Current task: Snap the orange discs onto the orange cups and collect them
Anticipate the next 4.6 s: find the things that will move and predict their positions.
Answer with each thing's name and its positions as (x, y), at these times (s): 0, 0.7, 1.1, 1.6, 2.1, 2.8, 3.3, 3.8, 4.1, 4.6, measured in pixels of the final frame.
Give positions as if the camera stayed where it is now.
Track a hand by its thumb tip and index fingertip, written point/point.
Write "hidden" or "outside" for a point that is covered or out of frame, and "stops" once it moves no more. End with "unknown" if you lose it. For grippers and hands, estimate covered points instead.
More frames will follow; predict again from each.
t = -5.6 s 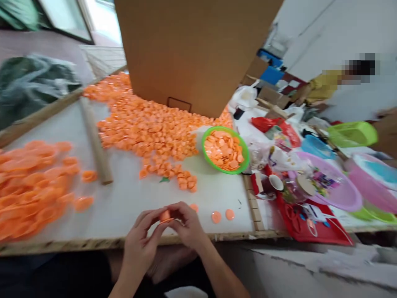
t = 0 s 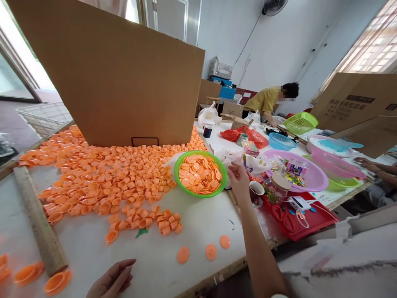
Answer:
orange disc: (211, 252) (211, 252) (211, 252) (211, 252) (211, 252) (211, 252) (212, 254) (207, 252) (203, 249) (187, 247)

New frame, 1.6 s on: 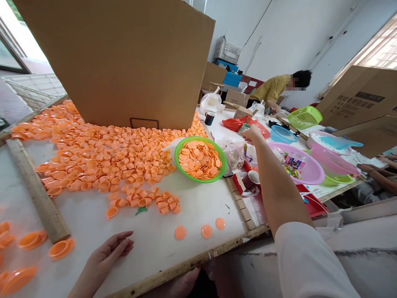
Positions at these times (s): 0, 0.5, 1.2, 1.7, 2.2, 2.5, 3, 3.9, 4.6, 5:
orange disc: (207, 231) (207, 231) (207, 231) (208, 233) (204, 232) (200, 229) (185, 226) (173, 232) (171, 238) (170, 241)
left hand: (130, 240)/(133, 233) (130, 240)/(132, 233) (141, 238)/(144, 237) (185, 238)/(182, 230) (174, 228)/(177, 221) (166, 216)/(168, 215) (175, 221)/(169, 231) (171, 229)/(171, 240) (170, 242)/(170, 236) (172, 245)/(173, 242)
right hand: (239, 132)/(243, 130) (223, 128)/(228, 122) (214, 199)/(214, 194) (209, 235)/(209, 230) (204, 230)/(203, 232) (200, 226)/(199, 229) (183, 232)/(183, 220) (170, 238)/(169, 225) (167, 246)/(170, 236) (168, 243)/(172, 241)

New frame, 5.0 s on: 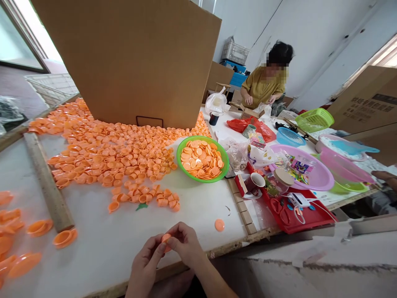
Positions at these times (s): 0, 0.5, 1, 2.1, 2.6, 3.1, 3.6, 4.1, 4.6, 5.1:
orange disc: (166, 238) (163, 237) (75, 255) (52, 264) stops
orange disc: (176, 237) (176, 237) (176, 237) (178, 237) (159, 252) (154, 254) (154, 251) hidden hidden hidden
orange disc: (220, 224) (220, 224) (220, 224) (220, 224) (220, 224) (220, 224) (220, 224) (222, 228) (211, 228) (196, 235)
orange cup: (166, 243) (161, 241) (75, 255) (52, 262) stops
orange cup: hidden hidden hidden (153, 241) (154, 257) (152, 254) (152, 252) hidden hidden hidden
left hand: (168, 243)/(170, 240) (162, 239)/(163, 236) (83, 255)/(72, 249) (156, 241)/(157, 233) (158, 262)/(156, 247) (154, 261)/(156, 245) (154, 255)/(155, 244) (87, 248)/(86, 237) (159, 213)/(161, 206) (159, 216)/(158, 211)
right hand: (164, 241)/(169, 238) (159, 243)/(162, 234) (154, 258)/(154, 246) (179, 235)/(180, 233) (160, 251)/(161, 243) (156, 257)/(156, 250) (151, 255)/(152, 250) (220, 231)/(223, 223) (211, 227)/(213, 226) (195, 234)/(199, 234)

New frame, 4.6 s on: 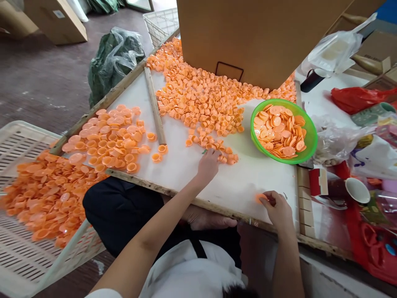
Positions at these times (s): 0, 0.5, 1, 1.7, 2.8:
orange disc: (261, 198) (246, 195) (230, 186) (229, 193) (221, 188)
orange cup: hidden (217, 159) (224, 186) (225, 191) (220, 190)
left hand: (218, 161)/(221, 157) (218, 163)/(218, 159) (225, 186)/(227, 185) (221, 185)/(230, 187) (221, 193)/(220, 187)
right hand: (261, 197)/(262, 198) (246, 194)/(248, 196) (232, 186)/(231, 185) (228, 192)/(226, 180) (224, 191)/(223, 187)

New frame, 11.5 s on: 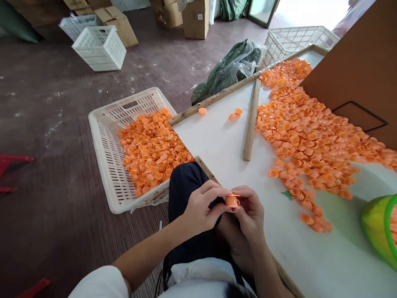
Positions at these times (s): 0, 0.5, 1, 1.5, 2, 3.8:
left hand: (231, 207)/(234, 195) (230, 201)/(234, 192) (180, 141)/(173, 126) (234, 115)/(236, 108) (181, 134)/(189, 130) (130, 218)/(136, 197)
right hand: (233, 203)/(234, 196) (233, 200)/(233, 193) (247, 209)/(246, 201) (243, 209)/(242, 204) (243, 211)/(243, 206) (250, 218)/(249, 208)

